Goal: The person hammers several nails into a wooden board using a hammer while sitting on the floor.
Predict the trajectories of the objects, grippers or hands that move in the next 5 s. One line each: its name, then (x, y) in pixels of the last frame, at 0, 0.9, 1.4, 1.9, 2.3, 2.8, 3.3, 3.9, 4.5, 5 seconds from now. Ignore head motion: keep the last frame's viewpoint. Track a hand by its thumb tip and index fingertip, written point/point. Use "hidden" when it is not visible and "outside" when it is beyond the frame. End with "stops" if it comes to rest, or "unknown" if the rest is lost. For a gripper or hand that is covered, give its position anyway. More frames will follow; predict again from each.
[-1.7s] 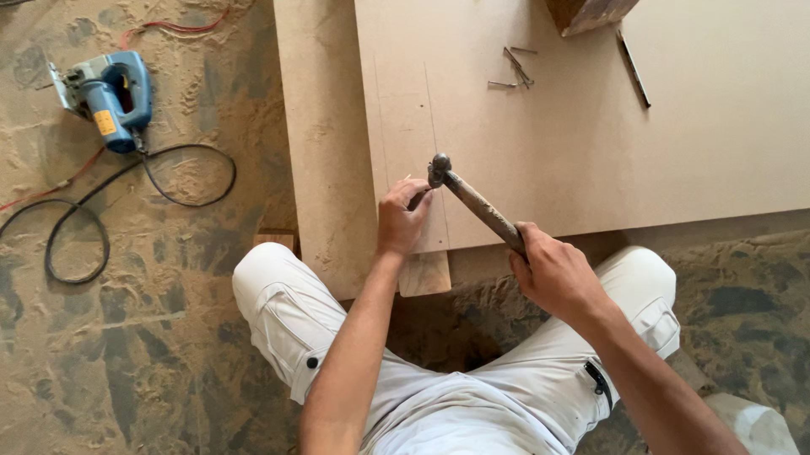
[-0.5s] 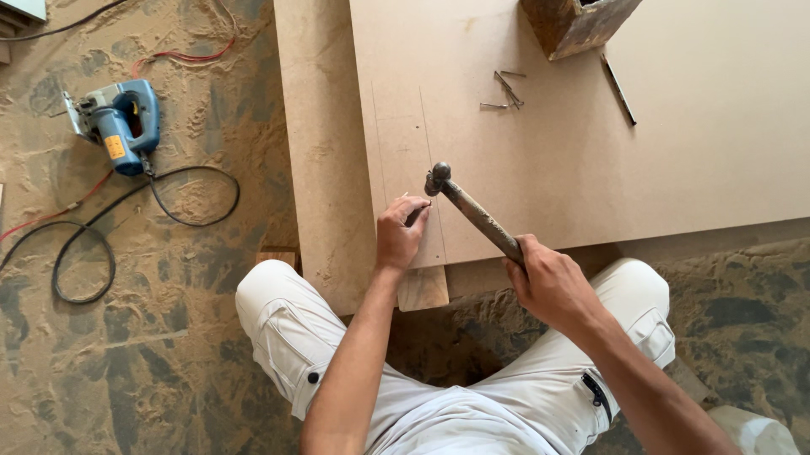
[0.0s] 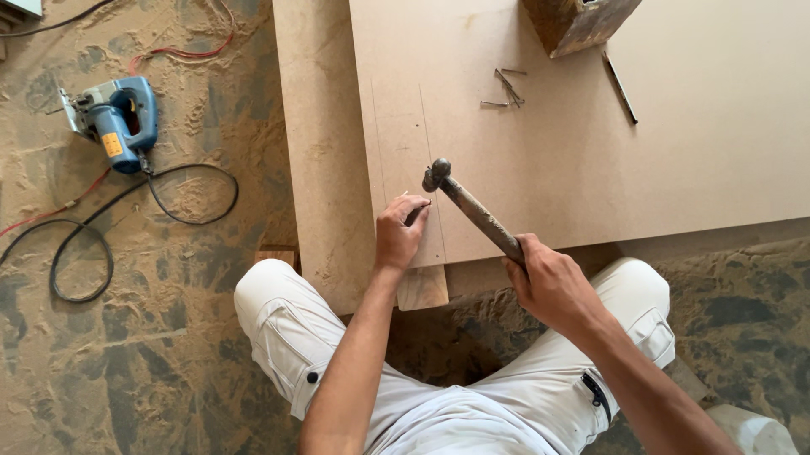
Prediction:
ball-peen hammer: (478, 216) (484, 213) (493, 214) (529, 209) (489, 219) (500, 220) (532, 229) (582, 237) (466, 240) (467, 238)
left hand: (427, 208)/(426, 200) (427, 211)/(424, 204) (426, 213)/(424, 207) (424, 211)/(423, 205) (425, 216)/(424, 210) (426, 214)/(425, 208) (425, 218)/(424, 210) (389, 218)/(393, 200) (386, 221)/(381, 195) (386, 225)/(383, 197)
right hand: (512, 260)/(520, 254) (508, 271)/(517, 256) (517, 278)/(527, 260) (536, 271)/(544, 262) (513, 278)/(517, 267) (518, 282)/(526, 265) (531, 291)/(541, 281) (534, 282)/(539, 277) (490, 278)/(501, 275) (493, 278)/(503, 273)

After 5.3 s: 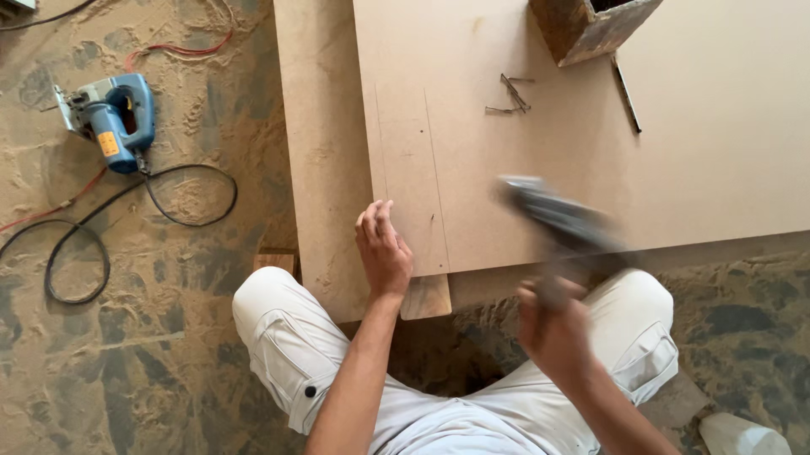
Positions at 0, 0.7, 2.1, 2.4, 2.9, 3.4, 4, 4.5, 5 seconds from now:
ball-peen hammer: (563, 255) (480, 226) (496, 220) (471, 239) (475, 234) (508, 219) (599, 257) (573, 266) (534, 242)
right hand: (521, 294)/(524, 301) (503, 284)/(514, 270) (501, 281)/(514, 266) (491, 282)/(501, 273) (500, 286)/(505, 269) (521, 287)/(531, 274) (532, 305)/(527, 314) (503, 287)/(511, 286) (506, 290)/(515, 287)

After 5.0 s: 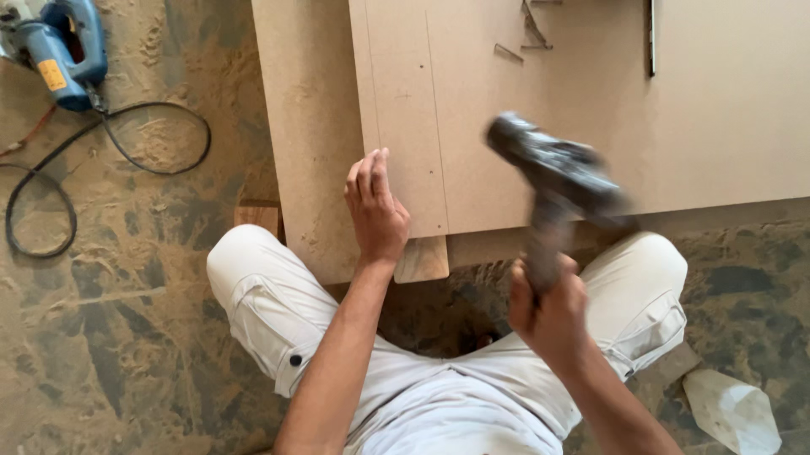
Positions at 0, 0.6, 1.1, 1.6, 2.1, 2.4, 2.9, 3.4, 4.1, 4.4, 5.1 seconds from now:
ball-peen hammer: (551, 217) (546, 182) (550, 182) (560, 178) (542, 205) (512, 233) (497, 238) (493, 232) (474, 195) (454, 214) (488, 183)
steel nail: hidden hidden hidden (411, 100) (391, 169) (397, 168) (399, 170) (398, 173) (399, 178) stops
left hand: (384, 185)/(382, 148) (417, 162)/(416, 132) (512, 74)/(519, 63) (411, 108)/(411, 97) (392, 173)/(388, 165) (397, 172)/(394, 166) (399, 177)/(394, 169) (398, 181)/(393, 174) (397, 186)/(395, 176) stops
right hand: (516, 269)/(526, 266) (534, 193)/(526, 211) (537, 192)/(524, 215) (547, 188)/(534, 210) (533, 222)/(520, 227) (507, 254)/(492, 253) (488, 264)/(492, 274) (488, 264)/(495, 276) (507, 254)/(515, 254) (488, 264)/(503, 261) (519, 264)/(529, 247)

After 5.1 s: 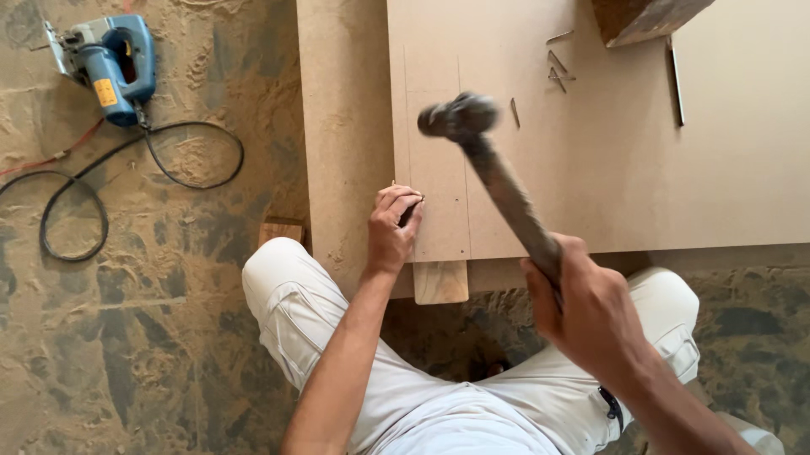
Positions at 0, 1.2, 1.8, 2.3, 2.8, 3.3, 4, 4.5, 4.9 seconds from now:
ball-peen hammer: (509, 200) (585, 180) (494, 209) (469, 228) (470, 225) (465, 222) (627, 265) (499, 238) (575, 268)
left hand: (420, 205)/(418, 198) (391, 193)/(393, 198) (387, 197)/(396, 220) stops
right hand: (538, 275)/(547, 260) (564, 269)/(577, 256) (510, 268)/(520, 253) (504, 283)/(519, 279) (505, 278)/(514, 277) (494, 271)/(507, 265) (534, 283)/(533, 270) (497, 277)/(508, 260) (514, 273)/(512, 293)

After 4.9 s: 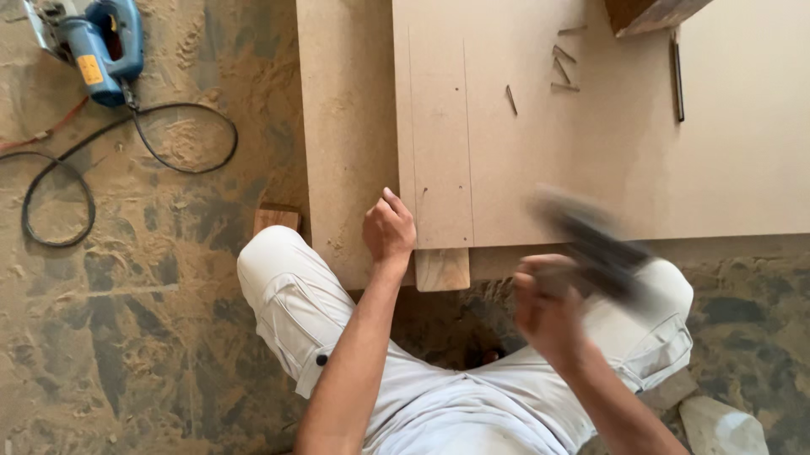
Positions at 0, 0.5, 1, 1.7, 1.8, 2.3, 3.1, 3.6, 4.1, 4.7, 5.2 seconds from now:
ball-peen hammer: (576, 265) (465, 218) (463, 217) (622, 239) (552, 224) (481, 221) (520, 222) (468, 217) (551, 203) (598, 211) (602, 197)
steel nail: (572, 30) (572, 30) (572, 30) (572, 30) (572, 30) (572, 30) (572, 30) (572, 30) (572, 30) (514, 33) (463, 36)
left hand: (389, 192)/(397, 213) (387, 188)/(396, 208) (387, 187)/(397, 208) (389, 187)/(389, 188) (387, 191)/(377, 174) (387, 200)/(388, 186) (385, 205)/(388, 193) (384, 199)/(387, 188) (402, 207)/(397, 180) (560, 66)/(567, 52) (432, 68)/(435, 59)
right hand: (515, 269)/(513, 289) (492, 268)/(501, 257) (492, 264)/(500, 262) (551, 280)/(545, 281) (515, 266)/(517, 279) (498, 274)/(505, 259) (518, 282)/(530, 265) (485, 268)/(495, 259) (533, 215)/(531, 229) (557, 219)/(557, 216) (557, 209)/(556, 207)

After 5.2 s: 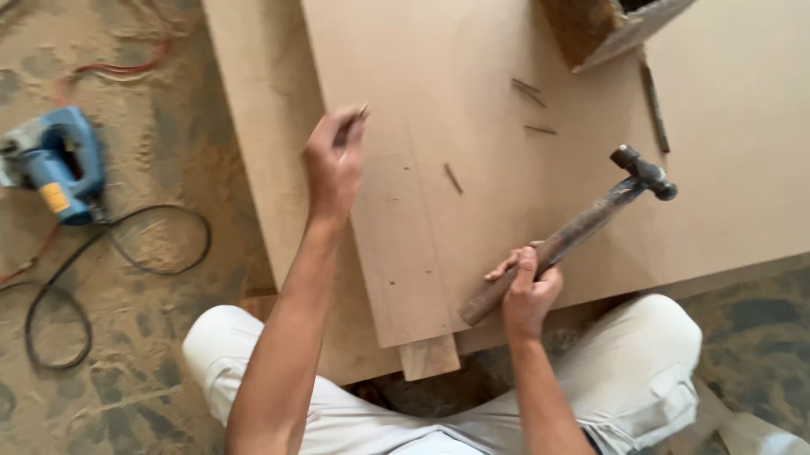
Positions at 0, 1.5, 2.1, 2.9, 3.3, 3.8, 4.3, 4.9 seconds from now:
ball-peen hammer: (576, 230) (511, 254) (456, 199) (425, 198) (421, 194) (423, 193) (427, 191) (446, 147)
steel nail: (362, 112) (355, 167) (360, 173) stops
left hand: (360, 125)/(361, 113) (367, 167)/(362, 161) (372, 173)/(366, 165) (372, 177)/(367, 169) stops
right hand: (526, 249)/(528, 244) (495, 278)/(490, 268) (484, 253)/(497, 238) (458, 242)/(478, 243) (458, 245)/(475, 247) (456, 240)/(472, 239) (463, 242)/(478, 240) (479, 233)/(487, 225)

